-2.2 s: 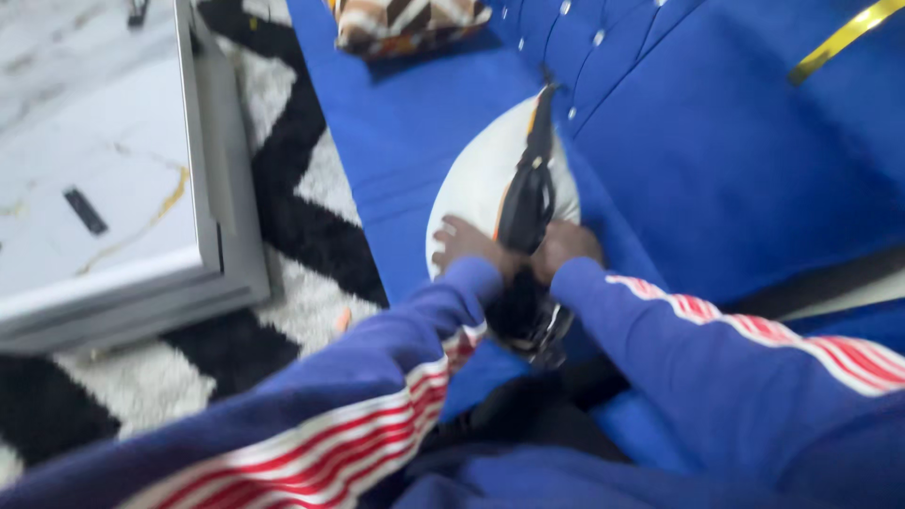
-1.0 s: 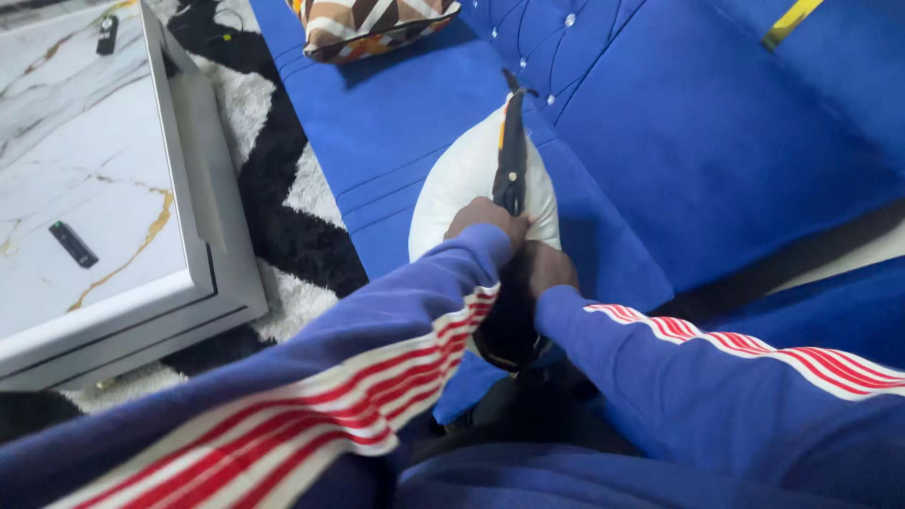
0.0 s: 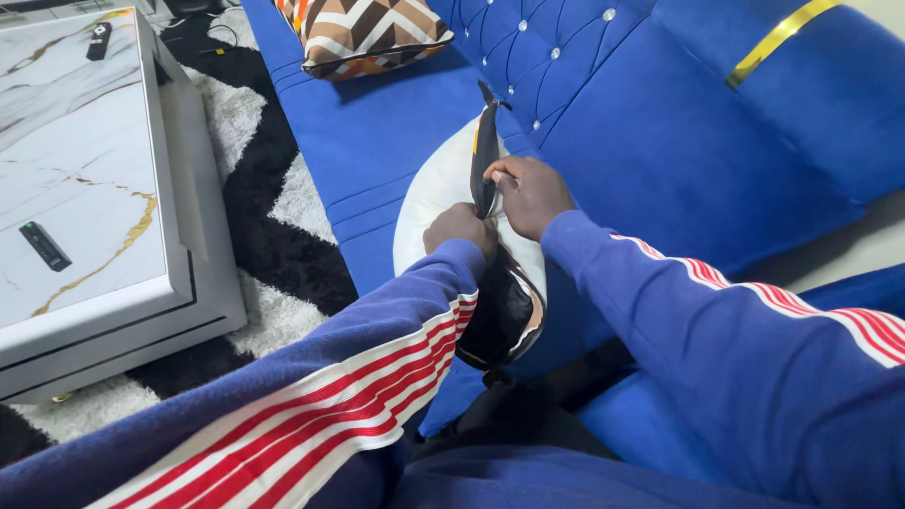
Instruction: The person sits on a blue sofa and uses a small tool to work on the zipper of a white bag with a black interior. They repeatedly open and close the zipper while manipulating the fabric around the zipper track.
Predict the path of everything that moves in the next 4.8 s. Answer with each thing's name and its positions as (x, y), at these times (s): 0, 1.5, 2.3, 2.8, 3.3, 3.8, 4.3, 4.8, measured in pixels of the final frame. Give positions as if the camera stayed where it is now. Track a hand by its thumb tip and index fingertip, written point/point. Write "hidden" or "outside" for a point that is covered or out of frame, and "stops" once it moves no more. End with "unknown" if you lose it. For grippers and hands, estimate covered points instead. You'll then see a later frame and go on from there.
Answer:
white zippered cushion cover with black filling: (478, 226) (482, 241) (482, 227) (482, 232) (501, 231) (485, 225) (464, 291) (461, 281)
left hand: (490, 220)/(479, 221) (481, 231)/(480, 231) (487, 188)/(466, 166) (480, 183)/(454, 161) (489, 234)/(434, 215) (421, 196)/(426, 187) (487, 246)/(487, 244) (504, 239)/(499, 250)
right hand: (498, 174)/(490, 175) (504, 215)/(497, 201) (495, 242)/(486, 219) (513, 191)/(518, 184) (506, 121)/(500, 130) (599, 122)/(589, 128) (569, 224)/(581, 227) (553, 177)/(547, 206)

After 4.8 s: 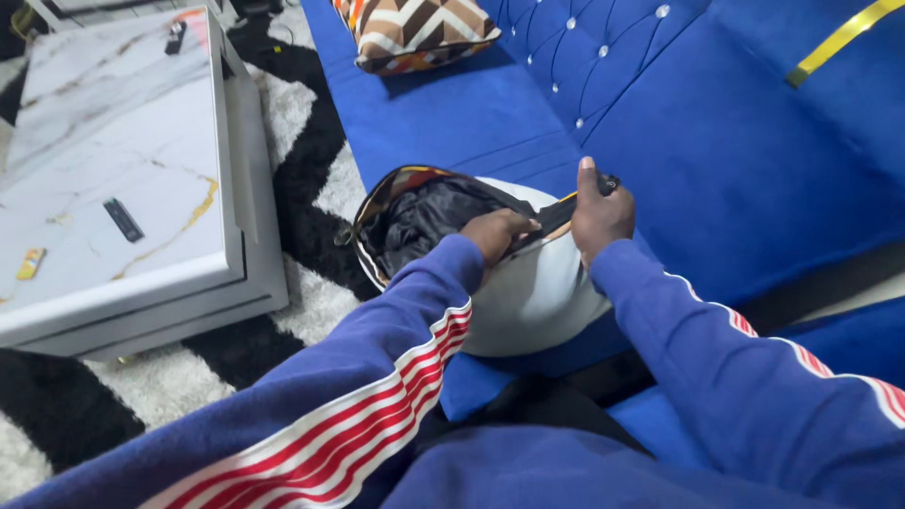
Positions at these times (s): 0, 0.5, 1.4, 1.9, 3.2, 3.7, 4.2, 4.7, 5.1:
left hand: (533, 224)/(528, 236) (542, 227)/(550, 223) (562, 257)/(538, 253) (557, 259)/(548, 256) (531, 262)/(537, 237) (545, 232)/(527, 224) (554, 228)/(542, 222) (559, 234)/(547, 231) (554, 241)/(549, 236)
right hand: (585, 161)/(578, 191) (590, 155)/(580, 183) (558, 286)/(553, 235) (563, 282)/(559, 240) (551, 281)/(551, 223) (560, 247)/(560, 218) (569, 252)/(570, 202) (576, 255)/(577, 228) (574, 271)/(584, 238)

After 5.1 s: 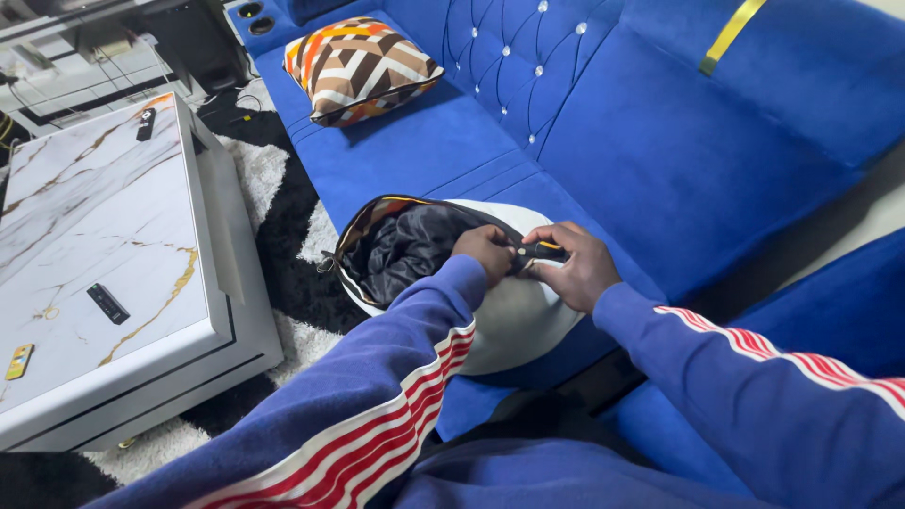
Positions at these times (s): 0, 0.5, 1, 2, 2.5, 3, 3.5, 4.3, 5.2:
white zippered cushion cover with black filling: (467, 286) (457, 284) (454, 292) (470, 297) (456, 287) (472, 280) (465, 253) (451, 247) (466, 238)
left hand: (512, 251)/(507, 248) (499, 254)/(494, 247) (508, 270)/(501, 254) (495, 265)/(510, 264) (501, 258)/(486, 233) (409, 289)/(374, 293) (397, 203)/(386, 192) (411, 224)/(391, 212) (460, 221)/(460, 211)
right hand: (526, 273)/(528, 242) (530, 271)/(531, 252) (526, 278)/(527, 252) (543, 262)/(541, 253) (531, 254)/(533, 240) (477, 236)/(497, 213) (489, 236)/(525, 226) (458, 286)/(493, 241) (512, 302)/(509, 270)

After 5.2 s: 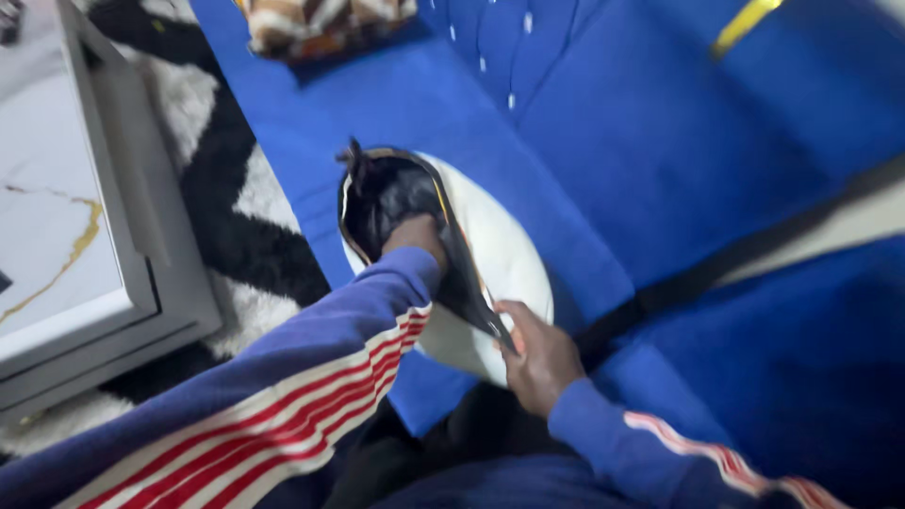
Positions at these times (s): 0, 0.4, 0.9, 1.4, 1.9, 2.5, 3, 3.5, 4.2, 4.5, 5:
white zippered cushion cover with black filling: (450, 262) (451, 259) (459, 278) (443, 289) (458, 353) (468, 337) (463, 334) (460, 337) (461, 321) stops
left hand: (443, 237)/(442, 223) (444, 236)/(439, 227) (459, 248)/(459, 242) (438, 323)/(447, 298) (484, 375)/(472, 355) (483, 370)/(493, 310) (486, 347)/(489, 301) (482, 343)/(485, 297) (507, 346)/(507, 296) (500, 317)/(507, 296) (503, 296)/(503, 287)
right hand: (499, 348)/(499, 312) (493, 327)/(497, 301) (491, 327)/(501, 302) (486, 342)/(481, 317) (533, 360)/(509, 336) (550, 337)/(528, 315) (543, 342)/(553, 308) (515, 336)/(546, 297) (523, 309)/(546, 273) (522, 331)/(539, 298) (520, 319)/(532, 307)

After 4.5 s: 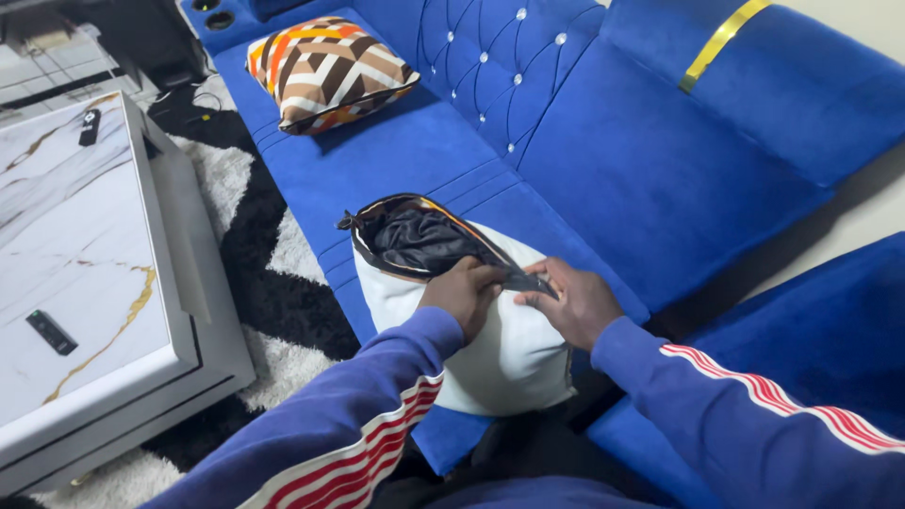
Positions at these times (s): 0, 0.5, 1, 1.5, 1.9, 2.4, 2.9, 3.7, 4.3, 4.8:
white zippered cushion cover with black filling: (467, 304) (463, 301) (467, 300) (469, 302) (466, 303) (459, 303) (464, 315) (465, 324) stops
left hand: (498, 290)/(504, 273) (498, 271)/(498, 264) (539, 289)/(530, 281) (554, 297)/(541, 284) (552, 296)/(540, 283) (534, 280)/(518, 278) (498, 293)/(516, 288) (505, 311)/(515, 309) (502, 323)/(511, 318) (509, 301)/(511, 301)
right hand: (518, 299)/(532, 271) (516, 292)/(528, 282) (541, 285)/(537, 278) (554, 291)/(553, 262) (549, 288)/(558, 261) (531, 302)/(554, 263) (526, 318)/(532, 289) (526, 331)/(536, 304) stops

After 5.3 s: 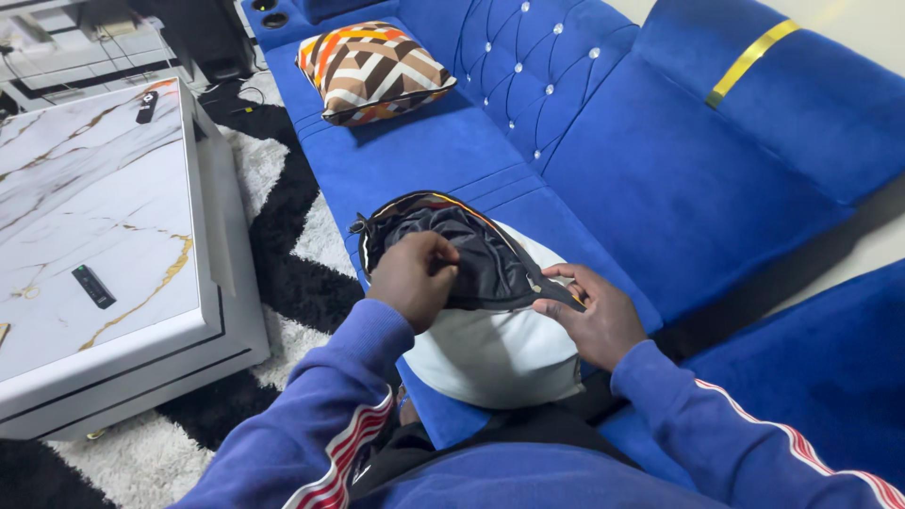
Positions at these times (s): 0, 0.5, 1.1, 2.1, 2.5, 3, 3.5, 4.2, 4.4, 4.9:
white zippered cushion cover with black filling: (478, 301) (478, 302) (482, 300) (479, 290) (475, 295) (486, 285) (488, 275) (487, 268) (481, 265) (487, 271)
left hand: (455, 269)/(453, 256) (479, 264)/(449, 230) (478, 256)/(451, 243) (487, 299)/(485, 283) (502, 309)/(480, 286) (519, 270)/(506, 259) (511, 273)/(515, 243) (516, 252)/(510, 238) (512, 243)/(503, 222) (515, 236)/(500, 230)
right hand: (538, 307)/(546, 275) (540, 309)/(551, 275) (546, 305)/(552, 285) (515, 244)/(530, 227) (514, 245)/(537, 236) (528, 226)/(535, 230) (532, 251)/(530, 258) (513, 289)/(554, 260) (515, 287)/(557, 248) (524, 286)/(545, 276)

